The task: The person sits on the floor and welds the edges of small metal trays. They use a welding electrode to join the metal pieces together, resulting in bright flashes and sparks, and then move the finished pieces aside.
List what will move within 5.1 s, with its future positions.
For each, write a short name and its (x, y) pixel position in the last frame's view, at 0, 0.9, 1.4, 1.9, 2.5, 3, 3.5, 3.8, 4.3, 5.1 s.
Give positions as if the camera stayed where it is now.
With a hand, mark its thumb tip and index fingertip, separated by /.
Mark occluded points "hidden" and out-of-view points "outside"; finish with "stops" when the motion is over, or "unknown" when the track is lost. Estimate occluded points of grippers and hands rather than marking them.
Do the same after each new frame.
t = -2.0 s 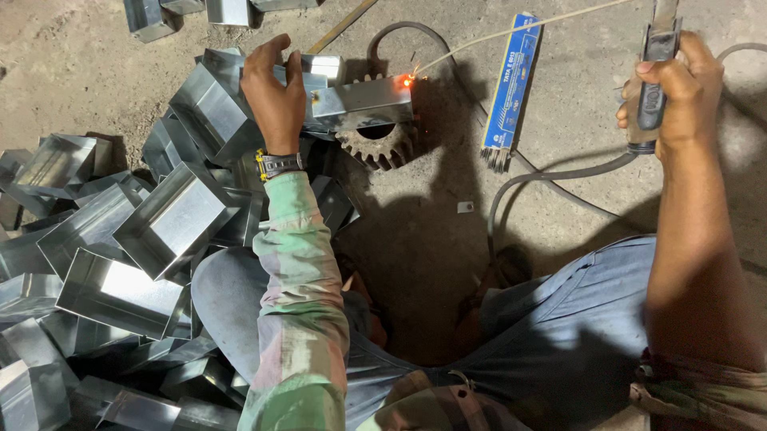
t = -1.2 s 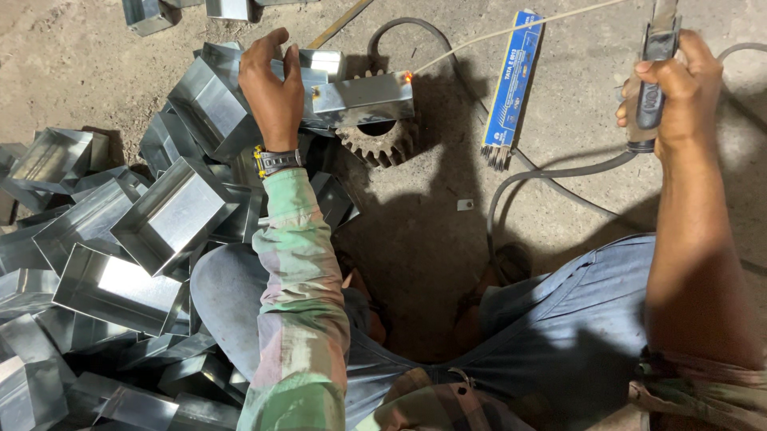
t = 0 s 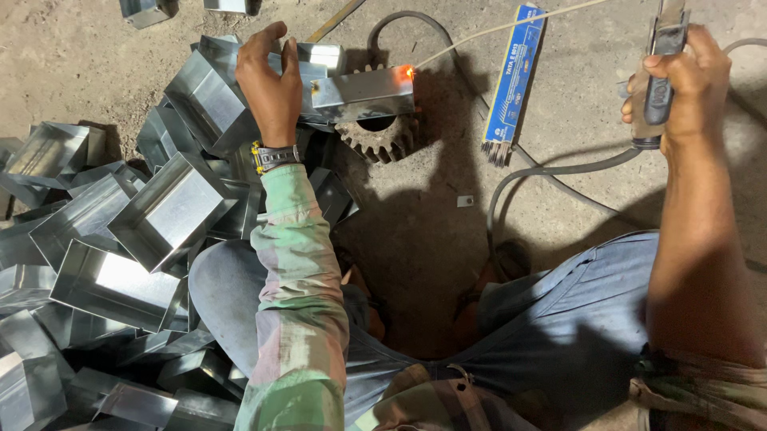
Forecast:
welding electrode holder with rod: (659, 78) (654, 77) (652, 76) (659, 75) (656, 77) (662, 75) (673, 74) (662, 74) (660, 76) (683, 82)
left hand: (289, 40)/(282, 25) (291, 42)/(284, 29) (289, 42)/(280, 26) (288, 40)/(281, 27) (291, 37)/(282, 24) (288, 33)/(278, 19) (293, 40)/(284, 26) (292, 37)/(284, 24) (292, 35)/(284, 22) (357, 101)/(344, 52)
right hand: (656, 70)/(653, 58) (649, 69)/(651, 53) (650, 69)/(648, 51) (658, 66)/(656, 60) (651, 69)/(649, 51) (665, 64)/(665, 57) (671, 61)/(670, 63) (658, 67)/(659, 59) (653, 68)/(656, 58) (688, 64)/(684, 58)

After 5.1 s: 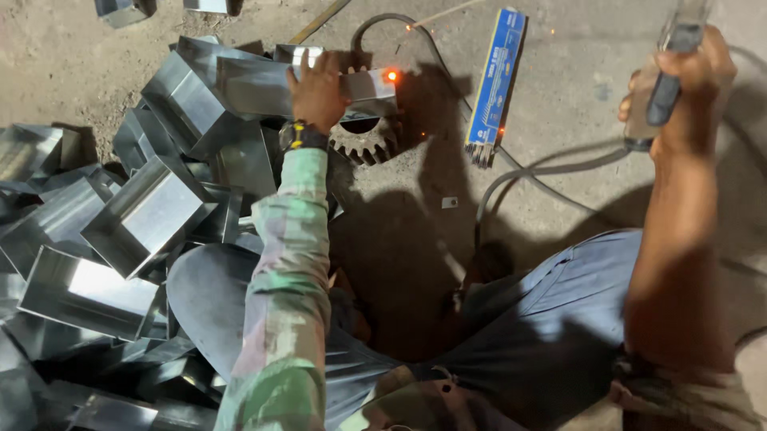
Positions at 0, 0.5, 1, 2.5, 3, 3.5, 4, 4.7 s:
welding electrode holder with rod: (666, 81) (673, 86) (663, 93) (633, 90) (643, 86) (657, 92) (629, 91) (623, 86)
small rectangular metal tray: (352, 93) (361, 123) (357, 130) (357, 99) (357, 91) (355, 100) (350, 115) (341, 85)
left hand: (347, 99)/(333, 49) (356, 150)/(355, 139) (365, 168)/(364, 156) (344, 93)/(343, 80) (336, 80)/(331, 69) (350, 116)/(346, 112) (330, 88)/(341, 99) (330, 86)/(334, 97)
right hand: (671, 63)/(667, 58) (674, 77)/(666, 68) (661, 85)/(662, 81) (625, 88)/(630, 68) (640, 84)/(654, 50) (655, 85)/(655, 75) (622, 91)/(624, 76) (615, 86)/(617, 72)

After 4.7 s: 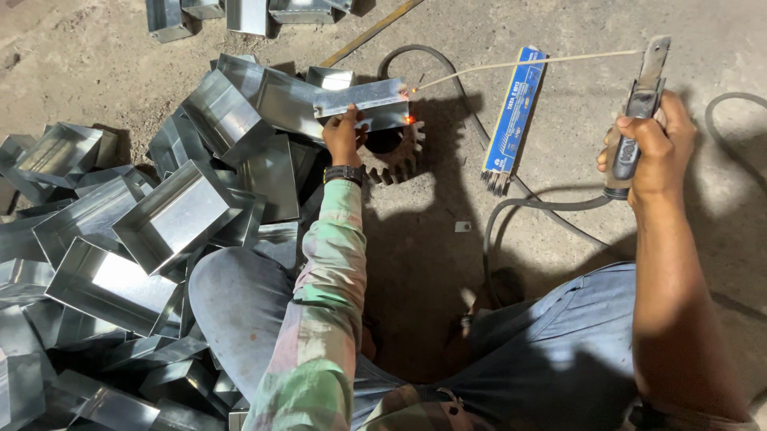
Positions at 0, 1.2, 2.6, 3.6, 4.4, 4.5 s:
welding electrode holder with rod: (634, 125) (676, 117) (682, 132) (646, 159) (621, 153) (619, 154)
small rectangular metal tray: (362, 105) (372, 123) hidden hidden hidden hidden
small rectangular metal tray: (225, 115) (225, 115) (225, 115) (244, 88) (367, 108) (365, 107)
left hand: (351, 105)/(354, 116) (392, 134)/(380, 129) (271, 5)/(266, 13) (249, 83)/(245, 84) (357, 106)/(349, 112) (336, 120)/(328, 125)
right hand: (626, 124)/(629, 111) (673, 116)/(672, 103) (695, 117)/(667, 130) (643, 154)/(642, 156) (613, 151)/(617, 142) (611, 150)/(617, 143)

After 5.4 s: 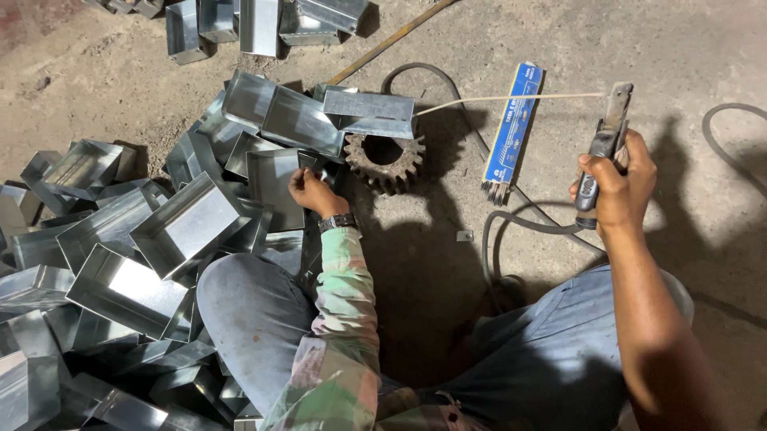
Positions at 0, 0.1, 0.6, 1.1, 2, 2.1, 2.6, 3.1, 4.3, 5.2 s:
welding electrode holder with rod: (600, 158) (599, 157) (594, 152) (592, 154) (614, 140) (612, 139) (614, 137) (599, 137) (605, 134) (598, 142)
small rectangular metal tray: (369, 114) (369, 114) (369, 114) (369, 114) (368, 108) (362, 106) (365, 130) (363, 128) (364, 126) (371, 153)
left hand: (307, 170)/(302, 170) (308, 170)/(303, 171) (308, 169)/(304, 173) (311, 173)/(306, 174) (353, 91)/(341, 88) (360, 85)/(353, 82) (371, 111)/(372, 97) (290, 90)/(287, 87) (359, 113)/(346, 88) (353, 127)/(362, 137)
right hand: (588, 156)/(597, 143) (586, 155)/(595, 144) (581, 151)/(593, 145) (581, 153)/(591, 146) (607, 136)/(613, 130) (606, 137)/(610, 130) (609, 130)/(612, 129) (592, 133)/(598, 130) (598, 131)/(604, 130) (590, 137)/(595, 133)

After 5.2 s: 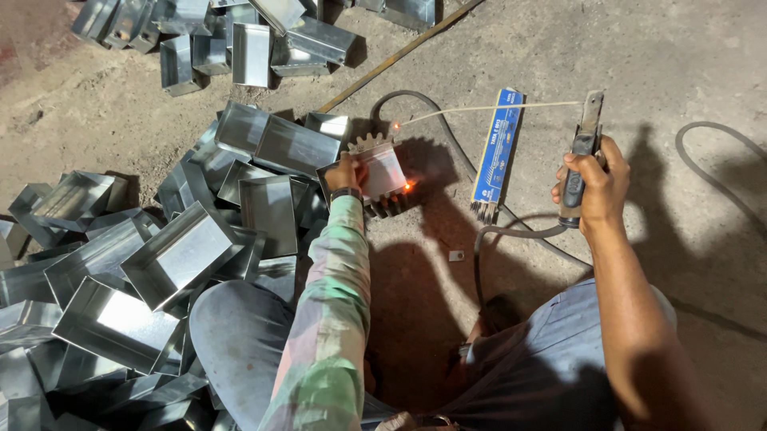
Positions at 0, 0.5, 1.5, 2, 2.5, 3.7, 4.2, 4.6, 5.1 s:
small rectangular metal tray: (362, 174) (352, 148) (353, 140) stops
left hand: (344, 149)/(353, 158) (339, 136)/(339, 145) (293, 174)/(291, 175) (294, 173)/(294, 173) (319, 151)/(322, 150) (303, 151)/(309, 157) (286, 165)/(288, 165) stops
right hand: (572, 157)/(576, 152) (572, 158)/(578, 155) (565, 156)/(568, 149) (561, 156)/(567, 151) (559, 162)/(566, 151) (569, 174)/(575, 160) (561, 168)/(568, 159) stops

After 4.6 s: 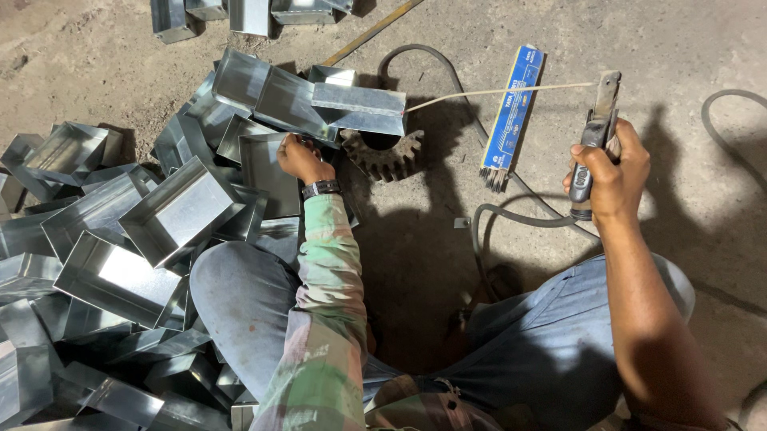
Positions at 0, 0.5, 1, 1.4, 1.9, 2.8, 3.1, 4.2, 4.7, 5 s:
welding electrode holder with rod: (591, 147) (590, 151) (592, 148) (588, 150) (587, 149) (600, 145) (605, 147) (611, 151) stops
left hand: (291, 135)/(292, 135) (293, 137)/(294, 138) (294, 137)/(298, 140) (294, 137)/(295, 138) (296, 136)/(295, 138) (323, 111)/(330, 114) (343, 93)/(325, 84) (303, 94)/(303, 97) (297, 93)/(297, 96) (298, 95)/(299, 104)
right hand: (582, 147)/(587, 130) (586, 144)/(588, 139) (578, 156)/(596, 129) (577, 155)/(586, 138) (577, 157)/(585, 133) (588, 144)/(598, 138) (597, 142)/(603, 137) (605, 147)/(608, 141) (601, 146)/(604, 144) (598, 149)/(604, 149)

